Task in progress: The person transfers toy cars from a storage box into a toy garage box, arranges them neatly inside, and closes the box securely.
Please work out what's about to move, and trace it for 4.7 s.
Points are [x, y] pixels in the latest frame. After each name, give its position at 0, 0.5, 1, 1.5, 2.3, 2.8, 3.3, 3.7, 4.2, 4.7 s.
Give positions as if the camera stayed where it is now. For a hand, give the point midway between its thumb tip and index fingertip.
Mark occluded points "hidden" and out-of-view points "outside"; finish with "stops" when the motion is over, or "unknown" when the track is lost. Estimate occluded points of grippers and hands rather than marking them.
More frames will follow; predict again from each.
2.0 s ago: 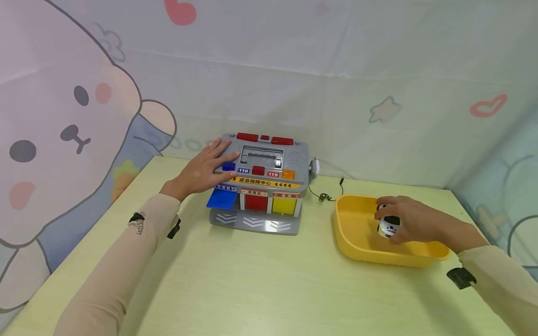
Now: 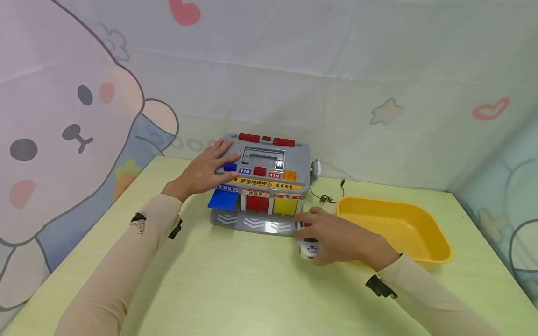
white toy police car: [308, 240] [289, 242] [272, 241] [262, 240] [244, 233] [233, 231] [226, 228] [226, 225] stops
right hand: [300, 245] [281, 246] [265, 248] [254, 246] [237, 241] [227, 239] [221, 234] [220, 230] [221, 226] [221, 223]

